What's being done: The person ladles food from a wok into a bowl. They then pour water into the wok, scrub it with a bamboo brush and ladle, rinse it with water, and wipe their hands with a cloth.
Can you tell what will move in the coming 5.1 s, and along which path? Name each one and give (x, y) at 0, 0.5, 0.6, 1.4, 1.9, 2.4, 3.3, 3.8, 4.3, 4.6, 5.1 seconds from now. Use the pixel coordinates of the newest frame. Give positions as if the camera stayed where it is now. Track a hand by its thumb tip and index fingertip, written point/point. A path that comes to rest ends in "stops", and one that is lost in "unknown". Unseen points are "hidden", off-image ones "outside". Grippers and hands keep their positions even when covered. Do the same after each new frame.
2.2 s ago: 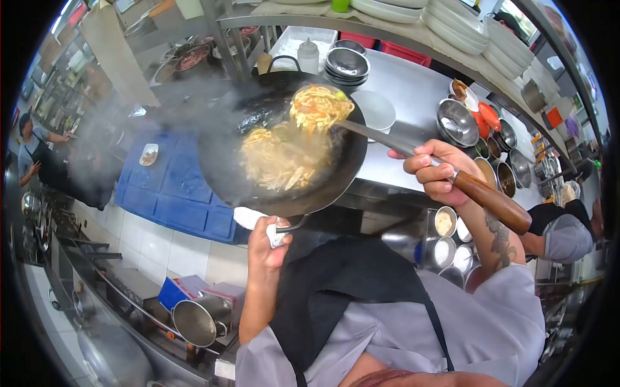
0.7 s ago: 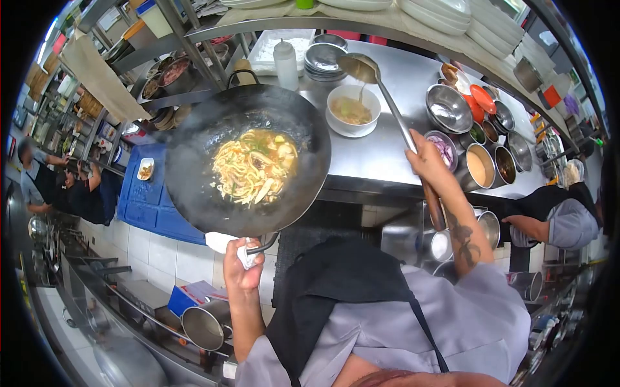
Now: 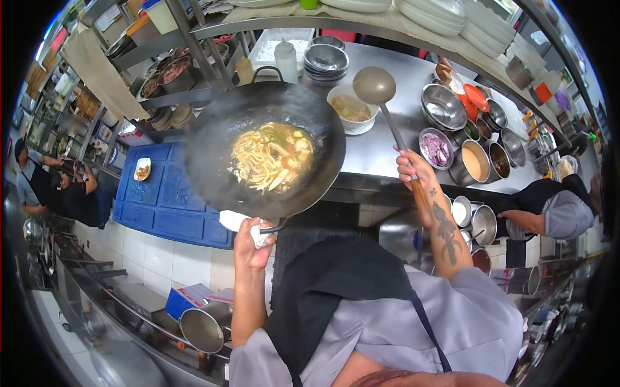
black wok: (264, 151) (259, 154) (257, 155) (221, 179) (219, 189) (227, 179) (265, 147) (274, 137) (269, 137) (269, 139) (266, 145)
metal ladle with wooden handle: (397, 138) (344, 147) (323, 159) (296, 182) (259, 248) (279, 211) (379, 128) (424, 97) (400, 130) (405, 134) (398, 143)
white folded cloth: (242, 224) (241, 227) (242, 229) (221, 245) (222, 247) (223, 247) (244, 223) (251, 212) (247, 218) (246, 220) (243, 225)
left hand: (255, 219)/(255, 220) (254, 223)/(255, 222) (255, 224)/(255, 224) (233, 239)/(233, 238) (235, 241)/(236, 242) (236, 242)/(236, 243) (257, 217)/(258, 217) (265, 204)/(264, 204) (260, 210)/(260, 209) (258, 213)/(259, 213) (255, 216)/(256, 216)
right hand: (402, 152)/(396, 147) (354, 166)/(349, 144) (340, 182)/(335, 159) (318, 205)/(313, 183) (267, 248)/(257, 254) (315, 227)/(294, 225) (404, 133)/(382, 137) (436, 99)/(421, 101) (402, 141)/(400, 141) (409, 149)/(408, 136) (398, 159)/(400, 142)

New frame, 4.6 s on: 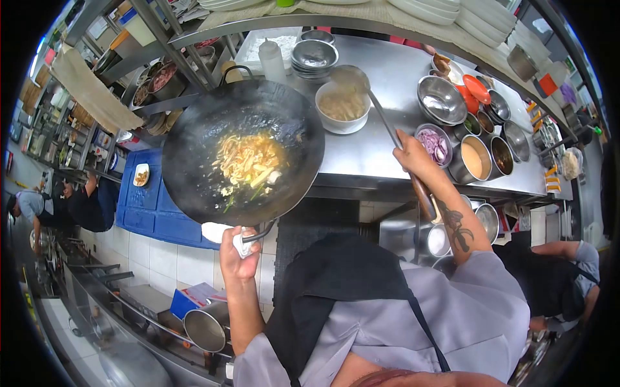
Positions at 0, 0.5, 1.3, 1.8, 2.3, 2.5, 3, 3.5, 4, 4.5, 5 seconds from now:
black wok: (243, 152) (241, 158) (241, 137) (247, 139) (247, 153) (241, 156) (235, 171) (196, 207) (191, 216) (200, 199) (239, 133)
metal ladle with wooden handle: (393, 135) (386, 144) (339, 173) (346, 146) (348, 150) (346, 139) (348, 112) (311, 108) (301, 103) (289, 98) (309, 123)
white folded cloth: (225, 235) (222, 239) (229, 209) (231, 219) (233, 234) (230, 235) (227, 252) (208, 290) (206, 297) (204, 278) (224, 204)
left hand: (236, 227)/(238, 227) (234, 230)/(235, 230) (245, 202)/(245, 202) (244, 210)/(246, 211) (246, 226)/(246, 227) (243, 226)/(243, 228) (238, 244)/(239, 245) (216, 280)/(219, 282) (213, 289)/(215, 290) (215, 272)/(216, 273) (241, 197)/(240, 197)
right hand: (398, 152)/(398, 136) (387, 162)/(389, 144) (370, 190)/(356, 172) (367, 168)/(355, 147) (369, 178)/(356, 161) (370, 166)/(355, 157) (353, 121)/(356, 120) (308, 109)/(312, 110) (296, 100)/(297, 102) (289, 99)/(286, 101) (328, 145)/(318, 125)

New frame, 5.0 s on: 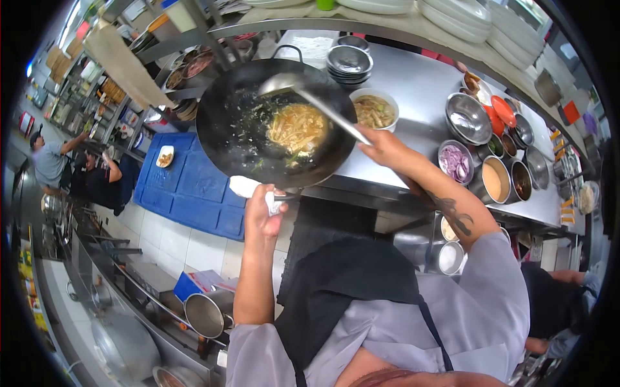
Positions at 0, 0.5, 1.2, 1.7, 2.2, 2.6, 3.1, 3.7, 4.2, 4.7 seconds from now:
black wok: (276, 124) (309, 93) (312, 82) (303, 84) (306, 84) (305, 85) (306, 85) (305, 87) stops
metal ladle with wooden handle: (344, 124) (389, 108) (388, 116) (443, 110) (387, 115) (443, 113) (393, 110) (437, 108) (443, 113) (425, 110)
white folded cloth: (252, 190) (286, 153) (292, 137) (286, 137) (286, 137) (284, 137) stops
left hand: (269, 185)/(269, 186) (305, 147)/(305, 148) (309, 130)/(310, 131) (304, 131)/(305, 131) (306, 130)/(304, 130) (304, 132)/(303, 132) stops
right hand: (359, 147)/(352, 126) (414, 128)/(404, 109) (412, 135)/(401, 117) (473, 130)/(461, 112) (410, 137)/(397, 118) (475, 135)/(465, 116) (414, 130)/(405, 111) (463, 129)/(454, 111) (474, 135)/(464, 117) (454, 129)/(442, 110)

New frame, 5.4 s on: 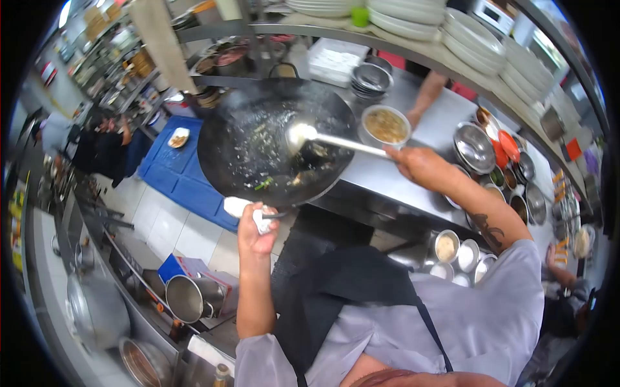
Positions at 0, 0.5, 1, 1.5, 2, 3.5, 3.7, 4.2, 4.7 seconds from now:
black wok: (277, 142) (169, 246) (164, 366) outside outside outside stops
metal ladle with wooden handle: (368, 149) (213, 230) (162, 339) outside outside outside outside outside outside
white folded cloth: (244, 210) (183, 321) outside outside outside outside stops
left hand: (259, 203)/(258, 204) (183, 315)/(185, 316) outside outside outside outside outside outside outside
right hand: (403, 165)/(389, 149) (247, 229)/(224, 223) (173, 315)/(157, 326) outside outside outside outside outside outside

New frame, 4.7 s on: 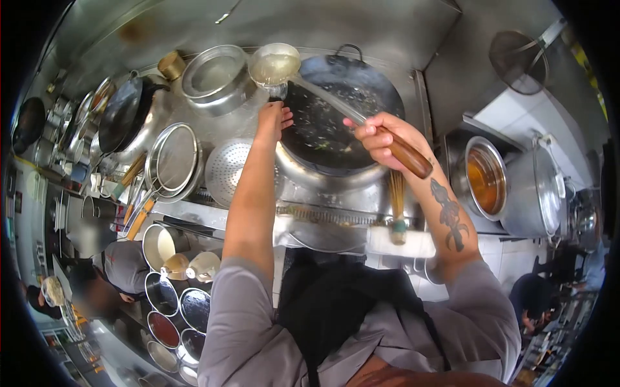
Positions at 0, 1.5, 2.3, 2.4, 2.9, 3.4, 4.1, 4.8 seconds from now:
metal ladle with wooden handle: (344, 109) (389, 179) (396, 151) (391, 140) (255, 73) (218, 85) (378, 129) (353, 82)
left hand: (283, 103)/(286, 103) (351, 179)/(344, 178) (362, 178)/(356, 176) (360, 179)/(356, 176) (259, 205)/(254, 195) (243, 214)/(236, 202) (311, 107)/(313, 105) (275, 139)/(275, 138)
right hand: (372, 121)/(353, 123) (391, 234)/(400, 220) (403, 200)/(407, 187) (397, 186)/(399, 175) (257, 91)/(261, 94) (222, 78)/(215, 84) (407, 159)/(391, 153) (364, 117)/(359, 111)

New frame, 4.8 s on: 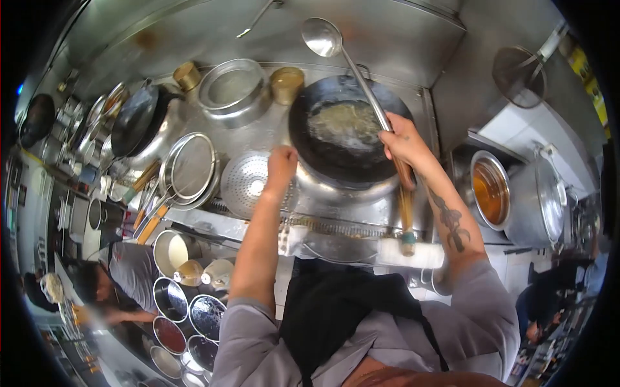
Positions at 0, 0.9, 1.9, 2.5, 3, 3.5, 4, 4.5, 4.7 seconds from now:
metal ladle with wooden handle: (372, 101) (241, 95) (434, 156) (355, 170) (327, 176) (306, 157) (313, 171) (305, 173) (304, 169)
bamboo wok brush: (407, 224) (407, 224) (407, 224) (407, 224) (410, 214) (429, 214) (396, 146) (370, 145) (369, 147)
left hand: (294, 153)/(294, 151) (267, 199)/(261, 189) (344, 110)/(347, 112) (361, 153)/(365, 163) (299, 196)/(298, 203) (272, 191)/(279, 171) (282, 187)/(289, 173) (270, 193)/(274, 181) (270, 188)/(275, 177)
right hand: (382, 133)/(376, 127) (249, 90)/(246, 93) (445, 204)/(434, 185) (398, 205)/(383, 203) (405, 236)/(414, 225) (429, 228)/(425, 231) (411, 181)/(414, 162) (388, 159)/(390, 154) (386, 163)/(390, 156)

